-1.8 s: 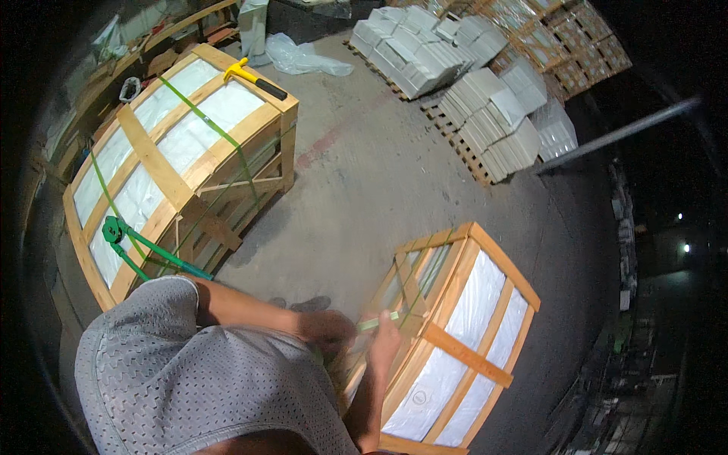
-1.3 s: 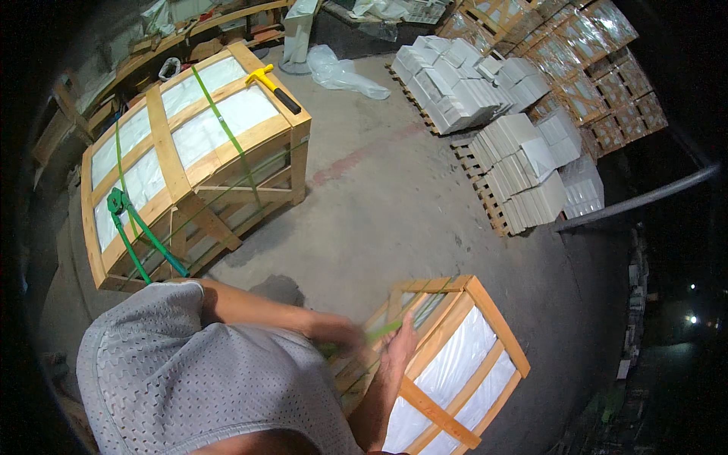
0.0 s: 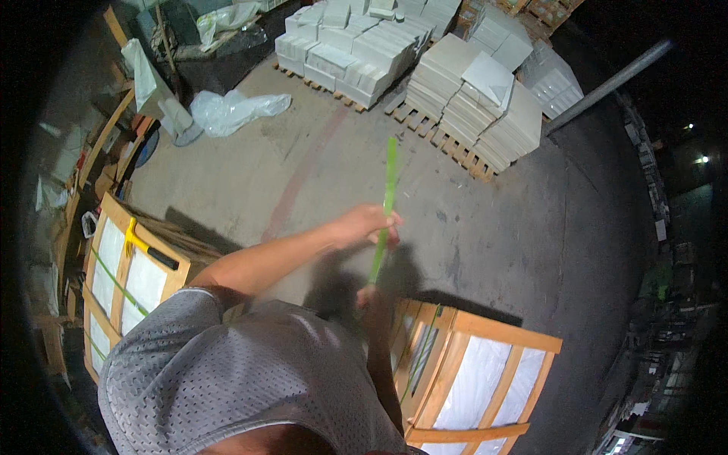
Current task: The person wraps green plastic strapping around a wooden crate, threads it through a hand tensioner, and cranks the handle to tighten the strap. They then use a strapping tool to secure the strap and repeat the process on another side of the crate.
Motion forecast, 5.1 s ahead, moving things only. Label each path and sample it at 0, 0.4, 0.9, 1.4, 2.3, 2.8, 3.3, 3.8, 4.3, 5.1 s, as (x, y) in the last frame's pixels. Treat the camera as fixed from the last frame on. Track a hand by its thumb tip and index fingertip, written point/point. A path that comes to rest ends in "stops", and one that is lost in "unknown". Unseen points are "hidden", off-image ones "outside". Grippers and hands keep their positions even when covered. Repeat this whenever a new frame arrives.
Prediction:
green plastic strap: (380, 253) (419, 194) (473, 163) (531, 208) (538, 174) (542, 198) (546, 200) (548, 212) (483, 145) (530, 150)
left hand: (392, 216)/(397, 224) (422, 159)/(423, 168) (464, 165)/(463, 169) (508, 188)/(501, 202) (560, 190)/(555, 188) (568, 210)/(564, 213) (592, 198)/(589, 197) (592, 215)/(589, 217) (552, 195)/(549, 186) (593, 130)/(591, 131)
right hand: (370, 290)/(361, 295) (421, 227)/(414, 235) (459, 183)/(452, 190) (526, 198)/(526, 196) (546, 199)/(535, 190) (526, 186)/(513, 187) (446, 244)/(436, 248) (463, 213)/(449, 209) (480, 143)/(469, 145) (420, 238)/(405, 241)

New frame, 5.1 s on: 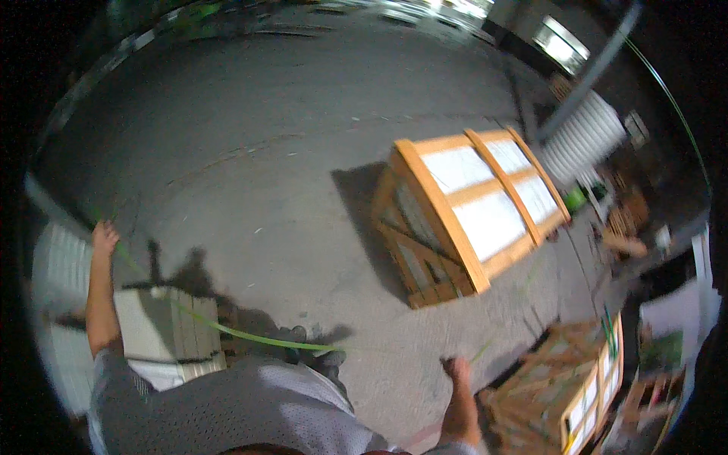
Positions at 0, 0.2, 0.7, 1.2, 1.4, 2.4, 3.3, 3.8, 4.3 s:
green plastic strap: (250, 338) (266, 320) (262, 260) (280, 271) (266, 259) (312, 241) (309, 148) (313, 124) (334, 105)
left hand: (104, 216)/(107, 219) (122, 205)/(126, 211) (216, 169)/(218, 180) (251, 175)/(251, 185) (240, 163)/(240, 175) (284, 250)/(275, 263) (273, 152)/(268, 162) (261, 126)/(257, 135) (281, 91)/(278, 95)
right hand: (440, 361)/(448, 366) (425, 384)/(433, 388) (366, 381)/(374, 386) (295, 440)/(301, 447) (280, 449)/(287, 454) (345, 226)/(341, 226) (348, 136)/(370, 133) (395, 112)/(397, 116) (394, 120)/(395, 123)

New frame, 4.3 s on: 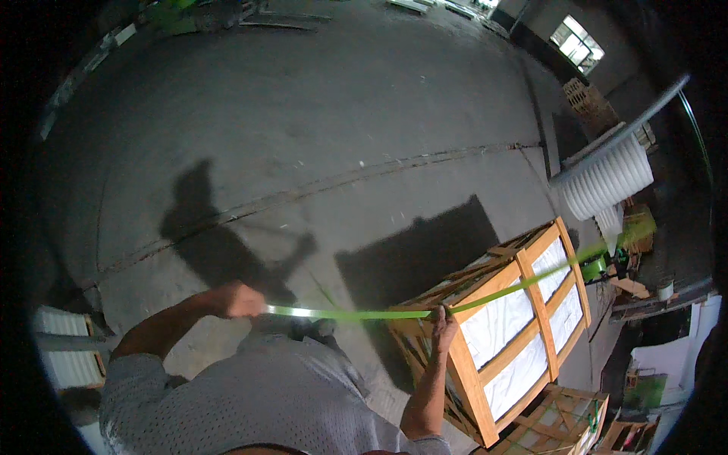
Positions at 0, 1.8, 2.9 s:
green plastic strap: (353, 315) (419, 213) (363, 203)
left hand: (256, 312)/(252, 314) (325, 133)/(321, 130) (319, 132)/(315, 131)
right hand: (441, 309)/(440, 306) (487, 274)/(481, 273) (392, 260)/(389, 259)

